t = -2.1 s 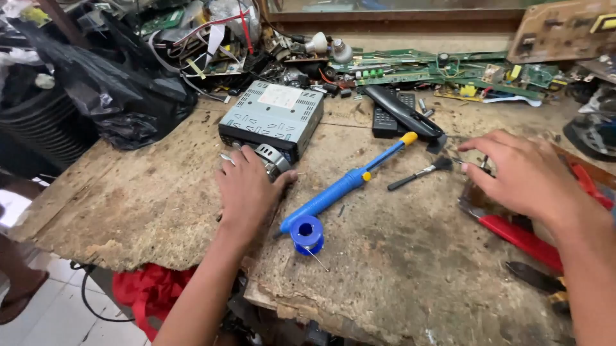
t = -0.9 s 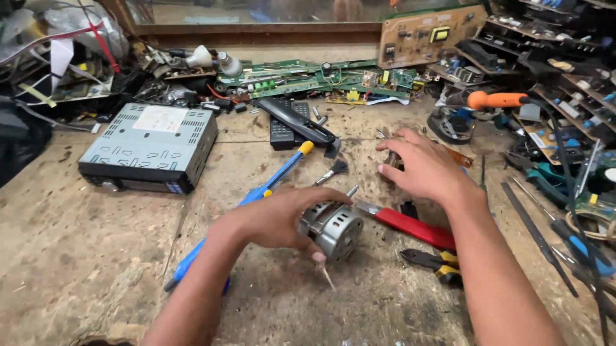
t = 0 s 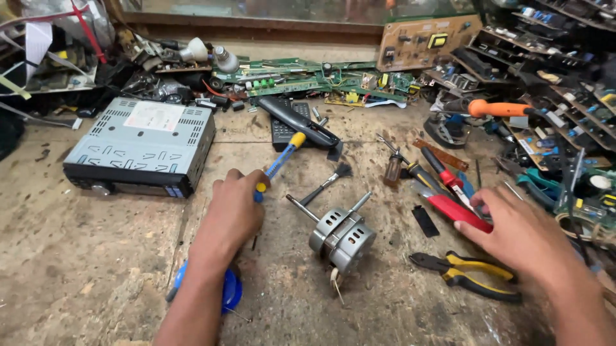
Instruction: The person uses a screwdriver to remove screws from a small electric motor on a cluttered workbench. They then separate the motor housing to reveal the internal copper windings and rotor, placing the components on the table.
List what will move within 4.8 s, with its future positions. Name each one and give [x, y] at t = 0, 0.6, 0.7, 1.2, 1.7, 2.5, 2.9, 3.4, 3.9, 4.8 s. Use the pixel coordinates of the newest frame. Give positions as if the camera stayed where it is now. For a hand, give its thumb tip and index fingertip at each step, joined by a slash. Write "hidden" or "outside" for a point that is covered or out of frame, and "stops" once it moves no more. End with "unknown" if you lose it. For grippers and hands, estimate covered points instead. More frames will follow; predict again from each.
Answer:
small silver electric motor: [342, 238] [342, 238] [342, 238] [342, 238] [342, 238] [342, 238] [352, 243] [336, 239] [323, 239] [326, 241]
blue desoldering pump: [250, 202] [64, 236] [49, 252] [2, 271] outside [8, 265] stops
red utility knife: [454, 210] [464, 223] stops
small black brush: [325, 184] [325, 184] [325, 184] [303, 213] [273, 255] [460, 273] [481, 278] [442, 297] outside [386, 327]
yellow and black pliers: [457, 271] [457, 271] [457, 271] [457, 271] [457, 271] [461, 264] [465, 254] stops
left hand: [245, 206]/[269, 186] [82, 226]/[109, 186] [60, 247]/[82, 211] [10, 289]/outside [22, 290]/outside [245, 257]/[231, 234] [371, 263]/[368, 222] [347, 256]/[356, 211] [342, 239]/[332, 202] [330, 211]/[323, 200]
right hand: [458, 229]/[474, 208] [437, 256]/[426, 226] [387, 220]/[364, 201] [342, 178]/[341, 187] [255, 282]/[267, 296] [476, 289]/[475, 283] [494, 294]/[496, 286] [445, 327]/[445, 316] outside outside

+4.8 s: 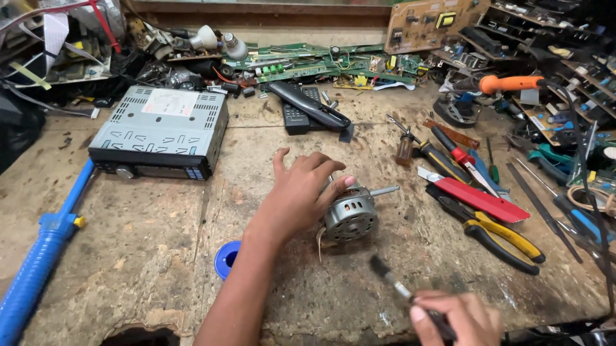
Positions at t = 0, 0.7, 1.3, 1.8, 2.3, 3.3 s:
small black brush: [406, 293] [400, 331] [364, 302] [365, 295] [428, 284] [472, 249]
left hand: [352, 181]/[342, 174] [354, 182]/[345, 175] [354, 181]/[343, 177] [345, 183]/[335, 171] [346, 178]/[339, 166] [362, 182]/[355, 167]
right hand: [405, 329]/[406, 326] [435, 336]/[432, 334] [376, 320]/[374, 314] [374, 308]/[374, 310] [433, 311]/[437, 304] unknown

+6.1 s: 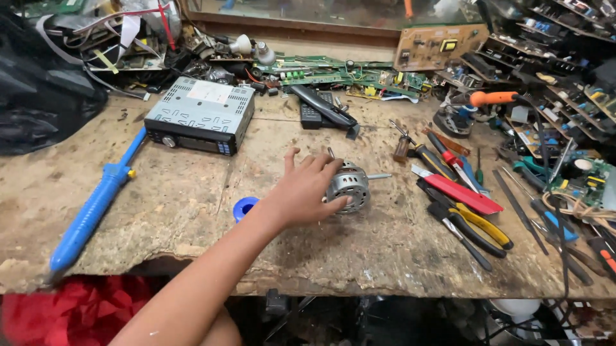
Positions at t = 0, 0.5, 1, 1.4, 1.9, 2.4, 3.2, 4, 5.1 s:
small silver electric motor: [347, 188] [347, 188] [347, 176] [348, 176] [339, 175] stops
stubby brown-handled screwdriver: [402, 146] [403, 148] [439, 124] [424, 135] [379, 182] [374, 182] [373, 179] [371, 184] [375, 194]
left hand: [349, 201]/[340, 164] [356, 204]/[344, 159] [356, 188]/[347, 169] [358, 193]/[351, 166] [351, 186]/[338, 159] stops

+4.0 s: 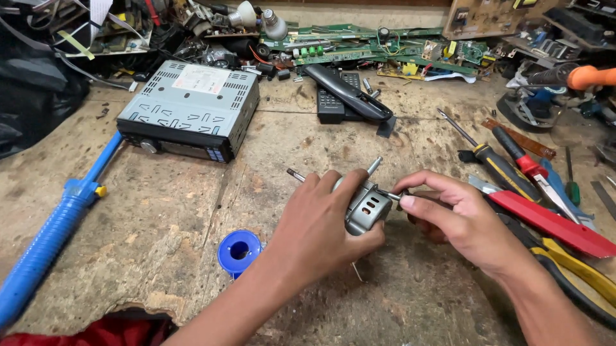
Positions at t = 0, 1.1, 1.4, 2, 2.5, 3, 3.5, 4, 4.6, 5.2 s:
small silver electric motor: [361, 208] [364, 210] [365, 211] [363, 214] [366, 215] [361, 218] stops
stubby brown-handled screwdriver: [410, 201] [416, 215] [410, 216] [415, 210] [418, 205] [409, 200] [408, 207] [408, 203] [403, 207] [407, 203]
left hand: [382, 226]/[365, 174] [386, 229]/[366, 194] [385, 234]/[366, 197] [387, 231]/[366, 178] [408, 238]/[361, 187] [375, 198]/[359, 179] [362, 186]/[357, 187] [351, 178]/[354, 209] [352, 184]/[355, 177] [350, 182]/[348, 180]
right hand: [402, 203]/[391, 196] [392, 215]/[396, 205] [399, 227]/[395, 204] [408, 213]/[403, 188] [406, 216]/[395, 193] [403, 212]/[391, 181] [401, 220]/[389, 191] [398, 224]/[389, 177] [403, 219]/[384, 190] [401, 220]/[389, 185]

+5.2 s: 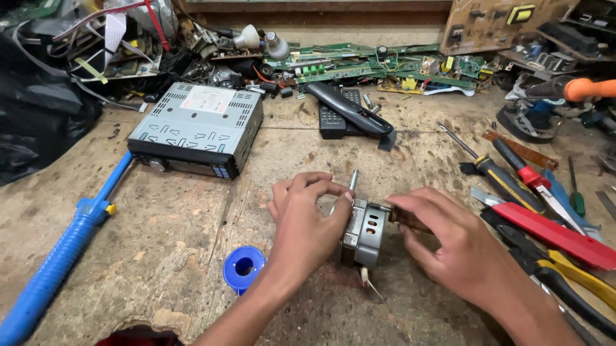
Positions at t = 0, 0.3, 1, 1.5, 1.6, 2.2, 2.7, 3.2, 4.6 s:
small silver electric motor: [361, 233] [360, 233] [360, 235] [360, 236] [362, 238] [364, 235] [355, 227] [374, 235] [350, 238]
stubby brown-handled screwdriver: [406, 217] [407, 214] [410, 218] [426, 212] [426, 217] [429, 200] [492, 177] [470, 186] [405, 276]
small silver screw: [377, 206] [376, 206] [379, 206] [382, 205] [382, 204] [385, 202] [422, 203] stops
left hand: [351, 197]/[350, 195] [351, 197]/[350, 198] [351, 191]/[347, 189] [358, 201]/[351, 207] [354, 201]/[350, 208] [370, 207]/[362, 206] [414, 227]/[424, 209] [402, 215]/[390, 183] [303, 240]/[322, 255]
right hand: [402, 234]/[389, 200] [402, 228]/[391, 195] [398, 232]/[390, 194] [423, 224]/[404, 198] [402, 220]/[402, 207] [395, 199]/[400, 213] [476, 173]/[477, 169] [455, 191]/[460, 170] [379, 285]/[389, 266]

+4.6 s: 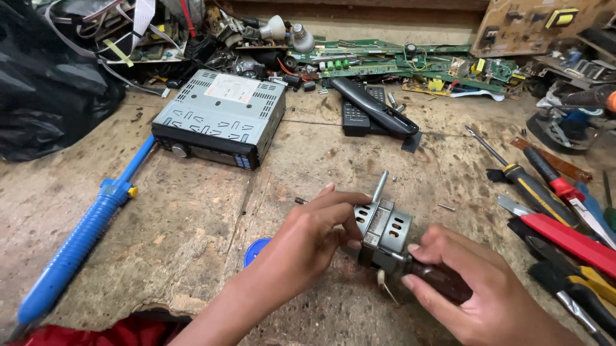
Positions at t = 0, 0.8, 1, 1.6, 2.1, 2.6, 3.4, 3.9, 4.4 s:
stubby brown-handled screwdriver: [435, 277] [430, 279] [428, 277] [432, 281] [426, 275] [416, 273] [419, 278] [432, 261] [426, 262]
left hand: [331, 233]/[351, 249] [360, 269]/[368, 202] [367, 278]/[366, 200] [368, 269]/[364, 219] [393, 273]/[364, 233] [392, 270]/[349, 202] [395, 278]/[365, 230] [358, 260]/[356, 258] [315, 259]/[351, 238]
right hand: [406, 284]/[419, 266] [403, 284]/[412, 267] [401, 282]/[413, 270] [407, 292]/[411, 271] [403, 284]/[409, 253] [388, 269]/[403, 262] [395, 283]/[405, 248] [409, 269]/[411, 242] [394, 273]/[407, 260]

